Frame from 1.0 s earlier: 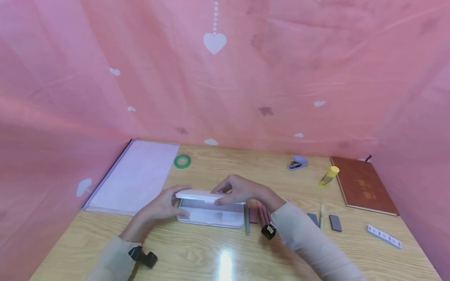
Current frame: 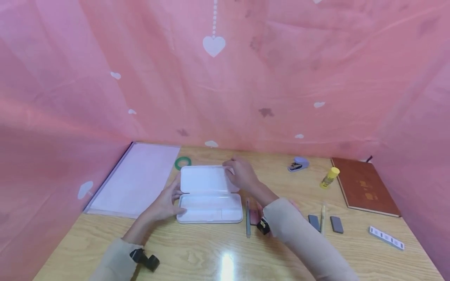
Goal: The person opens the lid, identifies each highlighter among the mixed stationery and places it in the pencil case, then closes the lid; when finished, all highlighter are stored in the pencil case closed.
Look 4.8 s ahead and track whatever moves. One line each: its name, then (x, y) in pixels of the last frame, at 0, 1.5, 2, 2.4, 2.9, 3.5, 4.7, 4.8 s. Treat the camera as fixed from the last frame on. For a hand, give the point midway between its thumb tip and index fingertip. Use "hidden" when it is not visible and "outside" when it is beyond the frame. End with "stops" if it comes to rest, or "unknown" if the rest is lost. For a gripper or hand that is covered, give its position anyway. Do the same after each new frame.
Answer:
gray-green highlighter: (248, 219) (253, 188) (220, 178) (197, 193) (197, 204) (201, 203) stops
right hand: (232, 168) (254, 181) (219, 177) (200, 191) (200, 203) (226, 185) (262, 201) (262, 195)

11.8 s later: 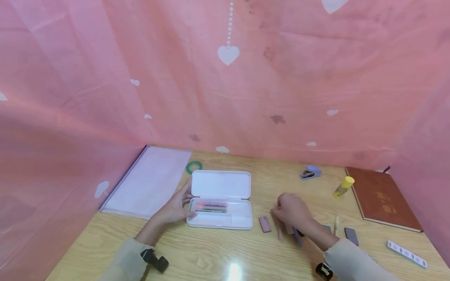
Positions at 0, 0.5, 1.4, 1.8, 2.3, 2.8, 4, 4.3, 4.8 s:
peach highlighter: (278, 225) (279, 210) (214, 193) (208, 201) (209, 203) stops
blue highlighter: (297, 237) (297, 237) (297, 237) (297, 237) (297, 237) (297, 237) (294, 203) (279, 193) (218, 196)
right hand: (285, 212) (280, 200) (217, 191) (207, 202) (208, 199) (260, 191) (293, 198) (274, 189) (216, 197)

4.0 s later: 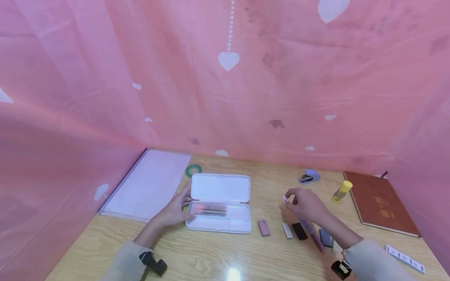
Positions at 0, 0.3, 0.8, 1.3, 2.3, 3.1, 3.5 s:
blue highlighter: (292, 206) (278, 196) (218, 199) (205, 209) (211, 213) stops
right hand: (292, 201) (274, 192) (216, 200) (201, 208) (267, 200) (310, 220) unknown

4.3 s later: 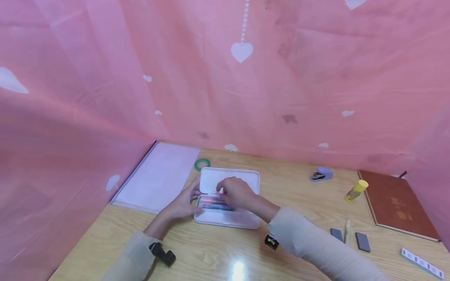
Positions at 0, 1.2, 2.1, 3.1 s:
pale yellow highlighter: (347, 231) (347, 231) (350, 242) (324, 197)

